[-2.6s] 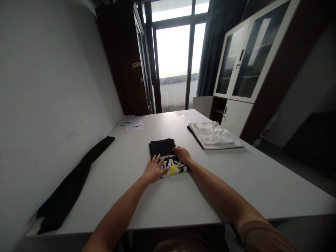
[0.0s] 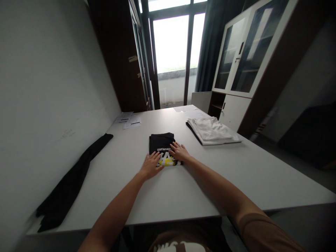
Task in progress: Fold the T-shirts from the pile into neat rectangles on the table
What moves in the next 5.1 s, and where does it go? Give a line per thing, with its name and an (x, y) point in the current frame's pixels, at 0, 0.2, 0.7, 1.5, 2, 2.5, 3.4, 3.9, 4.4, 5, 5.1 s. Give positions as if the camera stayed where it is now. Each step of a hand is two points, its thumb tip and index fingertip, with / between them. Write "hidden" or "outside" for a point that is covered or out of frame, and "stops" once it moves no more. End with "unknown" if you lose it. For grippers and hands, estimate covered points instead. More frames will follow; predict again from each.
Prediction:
black T-shirt with white and yellow print: (164, 150) (164, 150) (164, 153) (167, 162) stops
left hand: (163, 166)/(162, 155) (162, 163)/(164, 156) (164, 166)/(167, 164) (166, 167)/(167, 163) (160, 161)/(159, 153) (160, 161)/(157, 153) (159, 160)/(158, 153) (159, 161)/(159, 154) (156, 157)/(160, 156) (162, 160)/(164, 155) (164, 158)/(165, 151)
right hand: (169, 151)/(170, 145) (169, 150)/(170, 144) (170, 150)/(169, 145) (166, 155)/(164, 146) (166, 154)/(166, 147) (166, 154)/(166, 147) (166, 152)/(166, 145) (167, 149)/(168, 143) (168, 153)/(168, 148) (169, 158)/(166, 152) (170, 159)/(168, 151)

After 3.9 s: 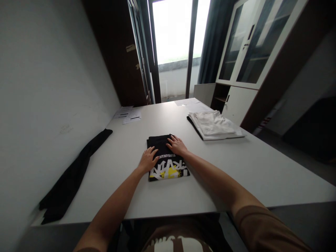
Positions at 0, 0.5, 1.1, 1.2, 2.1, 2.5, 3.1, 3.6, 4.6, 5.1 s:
black T-shirt with white and yellow print: (165, 157) (165, 154) (164, 156) (165, 156) (166, 157) (166, 158) (165, 156) (167, 158) (172, 154) (202, 121)
left hand: (158, 156)/(158, 149) (155, 152)/(159, 152) (161, 155)/(163, 150) (163, 153)/(164, 146) (154, 141)/(152, 135) (157, 142)/(151, 133) (152, 139)/(149, 132) (156, 138)/(159, 138) (153, 137)/(157, 137) (157, 139)/(159, 139)
right hand: (166, 144)/(168, 138) (168, 148)/(168, 143) (168, 153)/(165, 147) (169, 154)/(167, 146) (173, 151)/(171, 144) (173, 141)/(171, 139) (169, 140)/(165, 137) (167, 141)/(164, 140) (172, 135)/(171, 137) (202, 106)/(203, 109)

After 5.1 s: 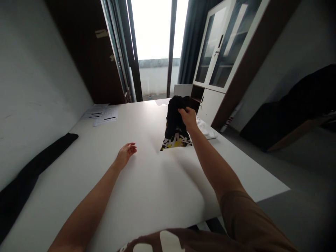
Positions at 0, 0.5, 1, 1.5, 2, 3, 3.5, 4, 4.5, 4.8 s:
black T-shirt with white and yellow print: (177, 126) (188, 118) (184, 121) (188, 122) stops
black Nike T-shirt: (24, 178) (24, 178) (24, 178) (24, 178) (24, 178) (62, 178) (123, 163) (135, 155) (144, 165) (146, 170)
left hand: (131, 146)/(134, 145) (134, 146)/(136, 146) (136, 147)/(138, 147) (136, 147)/(138, 148) (119, 151)/(121, 151) (106, 158)/(107, 153) (142, 151)/(143, 144) (125, 153)/(122, 147) (137, 170)/(134, 170) (133, 165)/(132, 170)
right hand: (178, 109)/(179, 112) (185, 101)/(188, 101) (192, 123)/(198, 120) (198, 122)/(200, 119) unknown

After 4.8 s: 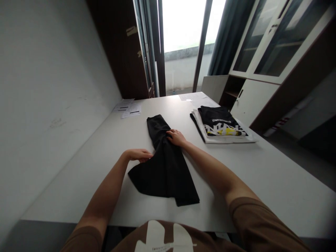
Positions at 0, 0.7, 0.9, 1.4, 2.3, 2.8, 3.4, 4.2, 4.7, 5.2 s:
black Nike T-shirt: (165, 165) (163, 165) (165, 167) (156, 169) (154, 170) (154, 172) (156, 177) (162, 180) (160, 167) (156, 151)
left hand: (153, 157)/(151, 162) (154, 149)/(156, 143) (155, 151)/(158, 147) (142, 149)/(144, 148) (147, 145)/(143, 134) unknown
right hand: (168, 137)/(166, 132) (165, 139)/(165, 134) (168, 139)/(167, 135) (165, 142)/(165, 139) (165, 143)/(163, 141) (160, 143)/(159, 145) (162, 137)/(162, 141) (165, 142)/(166, 140) (176, 128)/(176, 131) (187, 125)/(186, 127)

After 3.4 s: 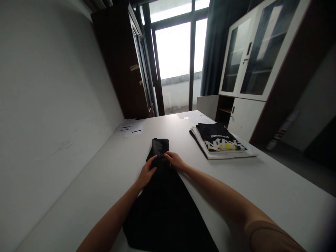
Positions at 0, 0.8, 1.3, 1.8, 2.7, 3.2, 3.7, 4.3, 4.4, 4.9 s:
black Nike T-shirt: (163, 196) (169, 199) (166, 185) (161, 169) (163, 175) (155, 165) (157, 166) (157, 167) (156, 169) (154, 181)
left hand: (157, 168)/(157, 156) (160, 178)/(164, 174) (153, 172)/(153, 172) (141, 167)/(139, 168) (149, 171)/(150, 161) (139, 167)/(136, 160) (142, 164)/(142, 162) (146, 165)/(148, 165) (144, 164)/(145, 164) (144, 166)/(142, 169)
right hand: (164, 155)/(165, 159) (168, 160)/(168, 158) (177, 145)/(177, 148) (188, 142)/(187, 144) (159, 175)/(157, 175) (161, 172)/(168, 173) (169, 168)/(174, 170) (160, 192)/(154, 181) (162, 196)/(155, 191) (159, 176)/(160, 182)

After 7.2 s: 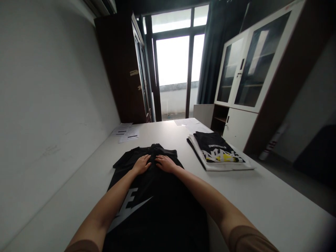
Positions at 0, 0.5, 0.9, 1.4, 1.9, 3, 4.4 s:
black Nike T-shirt: (156, 196) (154, 194) (153, 194) (152, 192) (156, 194) (153, 190) (154, 193)
left hand: (150, 163)/(151, 156) (125, 160)/(122, 157) (114, 162)/(110, 160) (121, 160)/(118, 156) (155, 167)/(152, 160) (156, 161)/(153, 155) outside/(232, 247)
right hand: (157, 165)/(154, 161) (167, 155)/(169, 150) (180, 150)/(183, 146) (186, 149)/(185, 148) (182, 152)/(181, 149) (181, 151)/(179, 147) (184, 148)/(183, 146)

